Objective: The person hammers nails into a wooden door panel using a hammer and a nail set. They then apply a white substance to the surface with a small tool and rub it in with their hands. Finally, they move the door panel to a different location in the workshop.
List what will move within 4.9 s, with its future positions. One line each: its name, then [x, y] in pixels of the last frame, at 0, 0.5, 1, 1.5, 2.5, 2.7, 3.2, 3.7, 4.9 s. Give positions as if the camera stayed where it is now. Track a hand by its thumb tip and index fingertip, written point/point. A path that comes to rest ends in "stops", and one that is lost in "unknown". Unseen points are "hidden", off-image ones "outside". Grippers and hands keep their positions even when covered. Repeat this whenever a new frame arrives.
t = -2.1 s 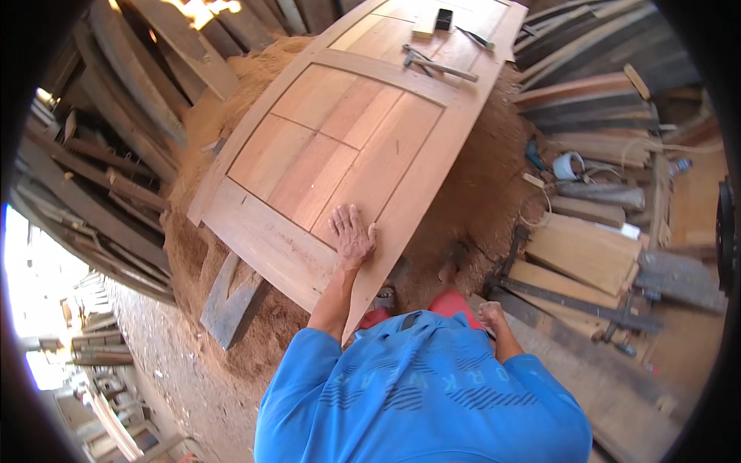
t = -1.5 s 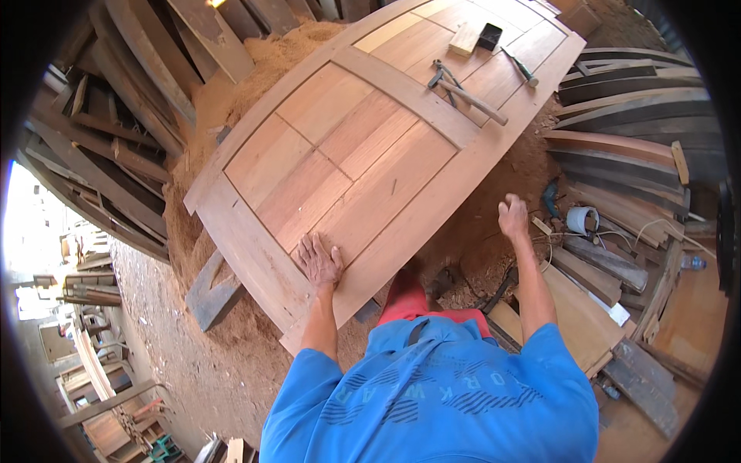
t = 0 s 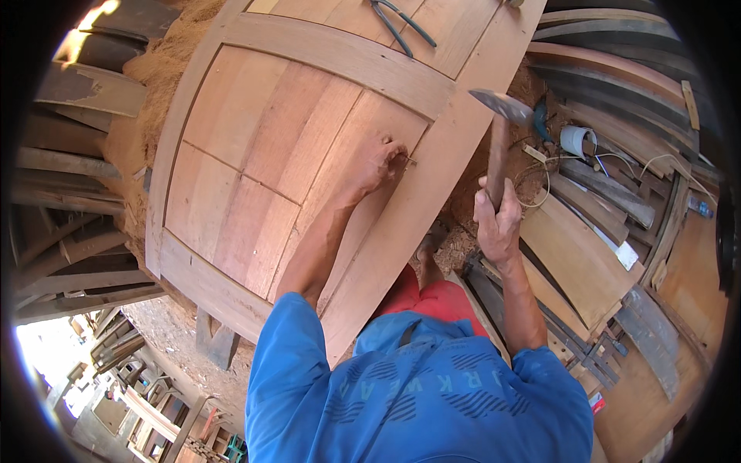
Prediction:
wooden-handled hammer: [499, 148] [462, 186] [450, 186] [441, 184] [442, 185] [473, 214] [473, 187] [459, 189] [415, 130]
thin metal nail set: [408, 160] [406, 154] [407, 154] [407, 154] [406, 157] [409, 158] [408, 153] [408, 157] [406, 176]
left hand: [395, 161]/[402, 153] [393, 157]/[401, 151] [403, 156]/[402, 153] [402, 156]/[402, 154] [398, 155]/[402, 152] [400, 154]/[403, 153] [396, 158]/[402, 151] [399, 159]/[402, 156] [428, 211]/[426, 203]
right hand: [480, 192]/[482, 180] [464, 207]/[475, 177] [447, 202]/[454, 177] [448, 202]/[450, 170] [451, 206]/[452, 176] [452, 214]/[459, 181] [470, 206]/[480, 171] [458, 204]/[469, 172] [436, 133]/[426, 115]

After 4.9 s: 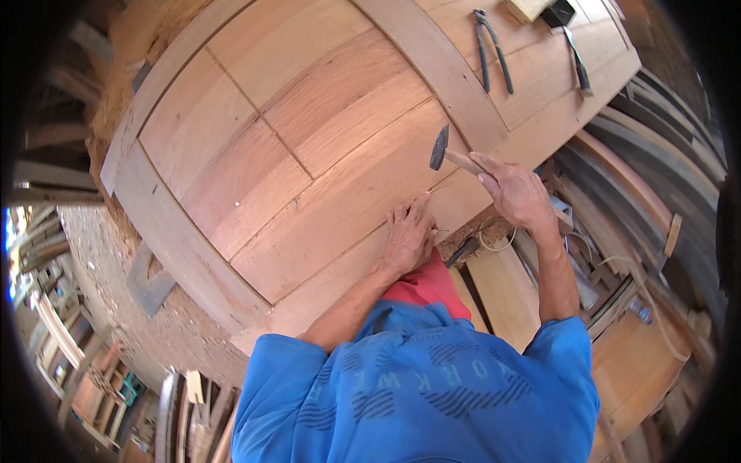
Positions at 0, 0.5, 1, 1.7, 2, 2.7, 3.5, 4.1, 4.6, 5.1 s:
wooden-handled hammer: [469, 164] [472, 161] [462, 162] [474, 162] [463, 159] [397, 240] [373, 306] [381, 297] [385, 292] [394, 271]
thin metal nail set: [427, 194] [424, 201] [422, 208] [424, 196] [393, 215] [323, 256] [328, 254] [328, 254] [328, 252] [305, 256]
left hand: [429, 233]/[431, 225] [428, 223]/[427, 215] [426, 222]/[424, 216] [436, 226]/[432, 221] [436, 253]/[436, 248] [314, 260]/[320, 254] [319, 257]/[323, 253] [319, 255]/[322, 251] [320, 255]/[322, 250] [302, 259]/[304, 257]
right hand: [485, 176]/[480, 154] [479, 169]/[468, 157] [472, 170]/[458, 159] [478, 176]/[484, 160] [455, 173]/[472, 164] [399, 262]/[397, 236] [376, 313]/[359, 296] [379, 308]/[368, 284] [375, 295]/[360, 273] [393, 293]/[393, 258]

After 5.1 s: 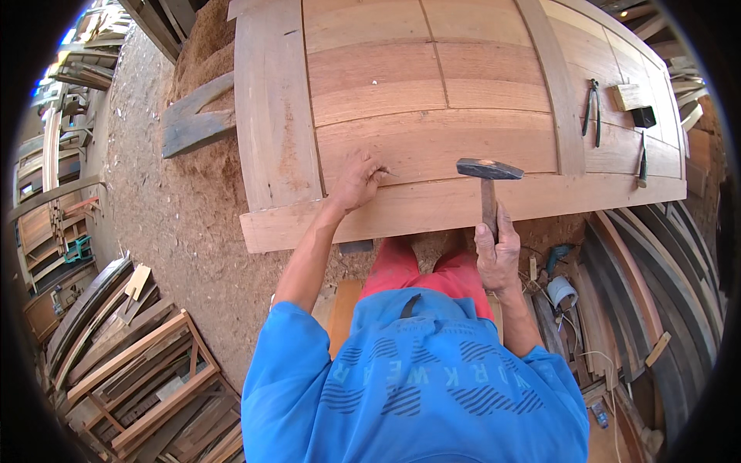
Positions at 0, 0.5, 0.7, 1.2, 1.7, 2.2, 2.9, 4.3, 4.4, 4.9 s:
wooden-handled hammer: [489, 205] [474, 204] [450, 212] [516, 161] [517, 140] [526, 134] [521, 22] outside outside outside
thin metal nail set: [386, 172] [401, 189] [401, 190] [423, 221] [424, 158] [447, 115] outside outside stops
left hand: [380, 175]/[384, 172] [395, 191]/[396, 188] [395, 191]/[397, 188] [415, 219]/[416, 211] [419, 162]/[419, 157] [443, 117]/[443, 114] outside outside stops
right hand: [480, 223]/[490, 196] [470, 222]/[478, 191] [450, 227]/[456, 198] [510, 175]/[525, 150] [516, 152]/[525, 134] [524, 142]/[531, 134] [526, 35]/[526, 32] [500, 8]/outside [502, 6]/outside [498, 11]/outside

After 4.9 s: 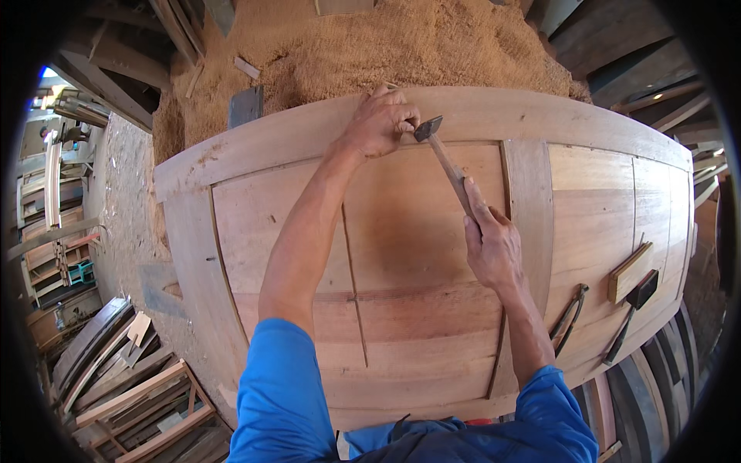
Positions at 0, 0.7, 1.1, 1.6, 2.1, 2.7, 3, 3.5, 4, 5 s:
wooden-handled hammer: [454, 177] [513, 192] [500, 193] [465, 175] [471, 177] [447, 217] [397, 210] [334, 189] [318, 184] [318, 186]
thin metal nail set: [411, 128] [415, 131] [416, 134] [417, 133] [416, 133] [254, 154] [282, 154] [286, 153] stops
left hand: [413, 127]/[413, 123] [411, 126]/[411, 125] [408, 127]/[409, 127] [409, 128]/[411, 126] [409, 125]/[411, 124] [250, 152]/[249, 148] [273, 151]/[273, 148] [278, 147]/[279, 145] [280, 144]/[284, 143] [283, 144]/[285, 143]
right hand: [473, 221]/[477, 177] [500, 245]/[521, 202] [495, 242]/[514, 200] [475, 224]/[482, 181] [475, 228]/[489, 184] [446, 265]/[463, 225] [400, 261]/[412, 217] [352, 234]/[346, 191] [346, 223]/[329, 183] [345, 222]/[329, 181]

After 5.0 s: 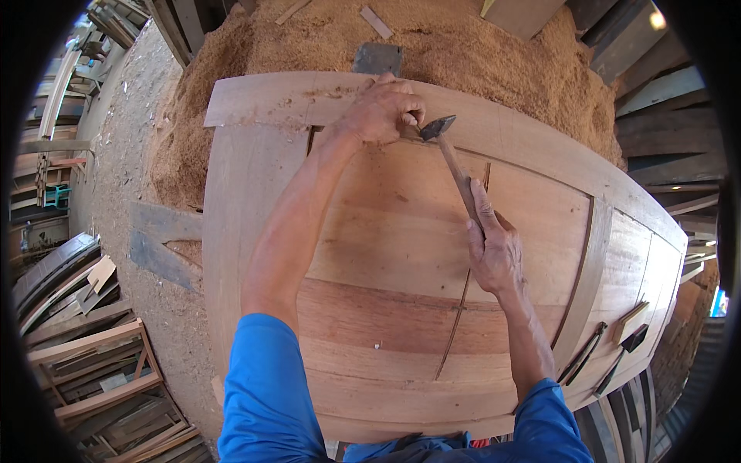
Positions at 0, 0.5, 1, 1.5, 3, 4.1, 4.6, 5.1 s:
wooden-handled hammer: [461, 181] [473, 178] [468, 171] [551, 205] [512, 317] [495, 350] stops
thin metal nail set: [416, 128] [417, 130] [414, 129] [420, 130] [449, 204] [468, 401] stops
dark-handled chisel: [609, 373] [609, 373] [609, 373] [609, 373] [609, 373] [609, 373] [609, 373] [616, 357]
left hand: [409, 119]/[412, 119] [408, 115]/[415, 117] [405, 119]/[410, 121] [410, 117]/[413, 118] [419, 187]/[422, 182] [437, 381]/[439, 375] [458, 417]/[469, 407] [465, 414]/[470, 403]
right hand: [476, 227]/[481, 181] [476, 235]/[492, 186] [481, 229]/[495, 183] [491, 242]/[517, 202] [468, 350]/[490, 327] [535, 389]/[535, 383] [554, 378]/[556, 369] [603, 363]/[616, 360]

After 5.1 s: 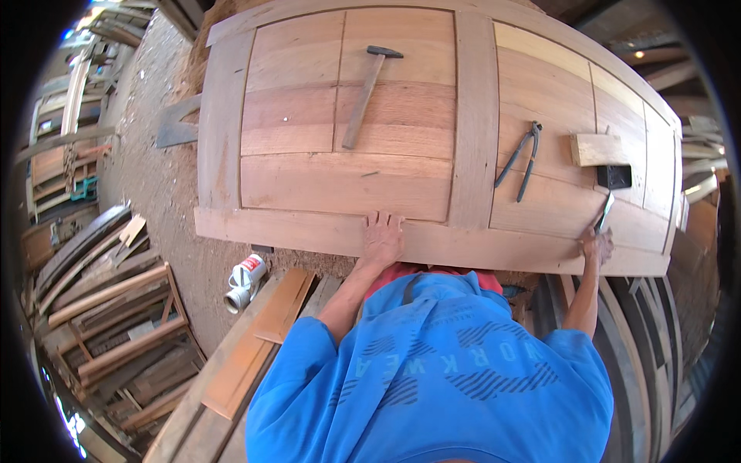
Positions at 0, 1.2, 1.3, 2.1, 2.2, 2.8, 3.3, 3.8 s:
dark-handled chisel: [603, 219] [352, 191] [351, 208] [366, 210] [366, 208] [367, 207] [382, 201] hidden
left hand: [399, 234]/[401, 218] [378, 189]/[358, 176] [373, 191]/[357, 183] [382, 183]/[372, 190] [381, 183]/[373, 189] [384, 183]/[378, 185] [399, 183]/[391, 182] [399, 194]/[391, 193]
right hand: [590, 229]/[608, 229] [458, 134]/[449, 114] [448, 157]/[438, 140] [456, 175]/[447, 158] [457, 174]/[447, 158] [461, 169]/[451, 152] [370, 188]/[348, 145] [330, 290]/[256, 184]

